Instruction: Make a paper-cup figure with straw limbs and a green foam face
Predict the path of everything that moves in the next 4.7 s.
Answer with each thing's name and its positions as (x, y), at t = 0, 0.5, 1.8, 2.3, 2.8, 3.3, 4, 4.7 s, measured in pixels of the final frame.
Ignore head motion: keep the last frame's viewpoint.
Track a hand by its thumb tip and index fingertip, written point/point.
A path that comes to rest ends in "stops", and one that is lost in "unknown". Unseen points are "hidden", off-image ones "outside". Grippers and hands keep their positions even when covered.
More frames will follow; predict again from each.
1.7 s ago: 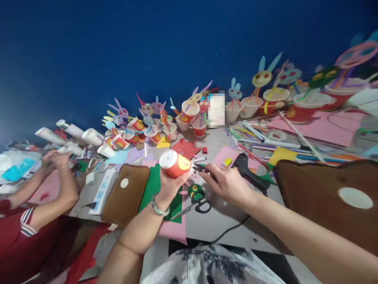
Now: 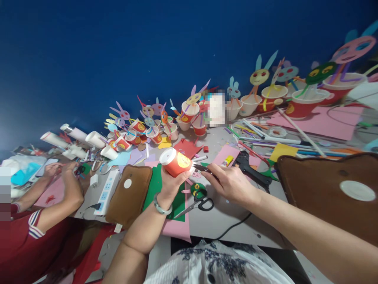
red paper cup with gold emblem: (177, 163) (177, 163) (180, 162) (181, 163) (184, 165) (187, 168) (185, 167) (188, 170)
small black snips: (201, 167) (201, 168) (202, 172) (202, 173) (200, 176) (201, 179) stops
left hand: (190, 170)/(180, 157) (190, 170)/(181, 156) (182, 165)/(181, 155) (181, 163)/(187, 161) (181, 164)/(190, 164) (183, 167)/(192, 166) stops
right hand: (204, 172)/(209, 176) (204, 172)/(210, 177) (202, 175)/(210, 181) (202, 176)/(207, 178) (203, 180)/(207, 181) (203, 183)/(205, 183) (203, 182)/(208, 181) (203, 183)/(210, 185)

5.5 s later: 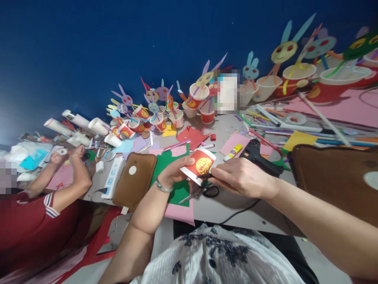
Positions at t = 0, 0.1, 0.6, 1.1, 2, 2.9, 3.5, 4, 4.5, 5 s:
red paper cup with gold emblem: (199, 165) (197, 161) (185, 150) (185, 150) (186, 151) (198, 153) (209, 160) (205, 167) (202, 152) (203, 146)
small black snips: (208, 176) (208, 172) (209, 161) (209, 161) (209, 163) (220, 156) (228, 141) (220, 153) (221, 152) (211, 155)
left hand: (195, 159)/(204, 164) (193, 156)/(202, 162) (190, 158)/(190, 142) (192, 159)/(188, 141) (189, 158)/(190, 141) (191, 149)/(209, 157) (207, 172)/(205, 144) (203, 168)/(204, 151) (196, 153)/(196, 153) (198, 155)/(193, 157)
right hand: (211, 178)/(220, 181) (212, 174)/(218, 176) (210, 164)/(218, 171) (211, 163)/(219, 170) (208, 166)/(223, 173) (215, 158)/(212, 155) (219, 145)/(225, 152) (213, 156)/(214, 160) (212, 155)/(218, 152) (211, 159)/(213, 156)

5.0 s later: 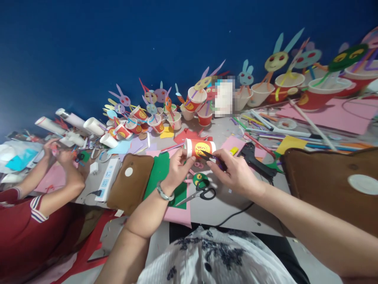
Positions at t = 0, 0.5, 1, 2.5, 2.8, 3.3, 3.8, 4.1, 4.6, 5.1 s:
red paper cup with gold emblem: (200, 148) (201, 148) (199, 147) (199, 149) (199, 149) (198, 150) (201, 155) (201, 157) (201, 159) (201, 163)
left hand: (196, 157)/(191, 158) (198, 162)/(195, 163) (198, 164)/(196, 165) (201, 167)/(198, 164) (201, 167)/(199, 164) (202, 167)/(199, 163) (197, 163)/(196, 161) (196, 163)/(195, 162) stops
right hand: (209, 162)/(211, 158) (207, 163)/(209, 159) (208, 164)/(210, 160) (207, 166)/(208, 165) (208, 165)/(209, 167) (208, 165)/(209, 168) (211, 161)/(215, 158) (210, 160)/(214, 157) (211, 161)/(216, 160) (211, 163)/(217, 163)

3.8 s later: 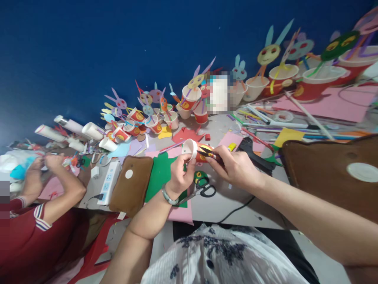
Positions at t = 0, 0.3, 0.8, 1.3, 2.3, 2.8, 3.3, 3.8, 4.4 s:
red paper cup with gold emblem: (198, 153) (198, 155) (198, 157) (199, 160) (194, 171) (193, 174) (191, 178) (190, 181) (188, 182)
small black snips: (209, 154) (210, 154) (209, 155) (207, 156) (205, 160) (205, 161) (203, 164) (203, 166) (202, 167)
left hand: (194, 161)/(193, 159) (193, 161)/(193, 160) (192, 162)/(192, 161) (190, 162)/(191, 160) (187, 157)/(186, 160) (189, 158)/(187, 162) (189, 160)/(187, 164) stops
right hand: (208, 158)/(213, 155) (207, 157)/(212, 154) (208, 158)/(213, 157) (208, 160)/(214, 160) (206, 164)/(214, 161) (206, 165)/(213, 163) (205, 167)/(212, 166) (206, 169)/(210, 167) (207, 169)/(213, 172)

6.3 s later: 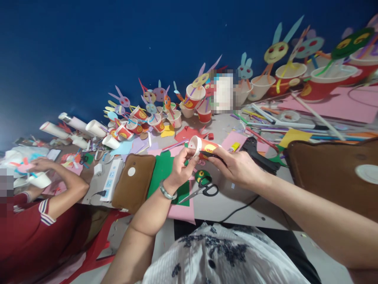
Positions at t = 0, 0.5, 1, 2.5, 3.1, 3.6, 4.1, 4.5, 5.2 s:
small black snips: (210, 155) (210, 154) (205, 162) (207, 152) (207, 155) stops
right hand: (210, 158)/(211, 156) (211, 157)/(211, 156) (204, 170)/(206, 163) (208, 159)/(210, 153) (206, 160)/(208, 154) (208, 159)/(210, 156) (210, 159)/(210, 156) (210, 159)/(209, 155) (209, 159)/(205, 156)

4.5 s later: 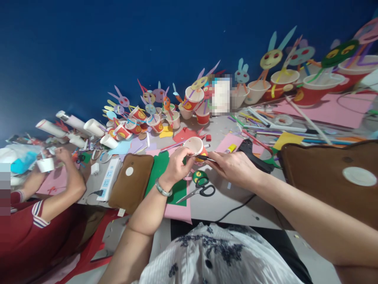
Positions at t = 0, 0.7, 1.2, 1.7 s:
red paper cup with gold emblem: (196, 150) (197, 151) (194, 146) (185, 140)
left hand: (196, 157)/(195, 157) (194, 155)/(193, 156) (189, 151)/(187, 152) (179, 143)/(177, 148)
right hand: (207, 160)/(206, 156) (206, 159)/(203, 157) (207, 158)/(204, 162) (200, 176)/(205, 172)

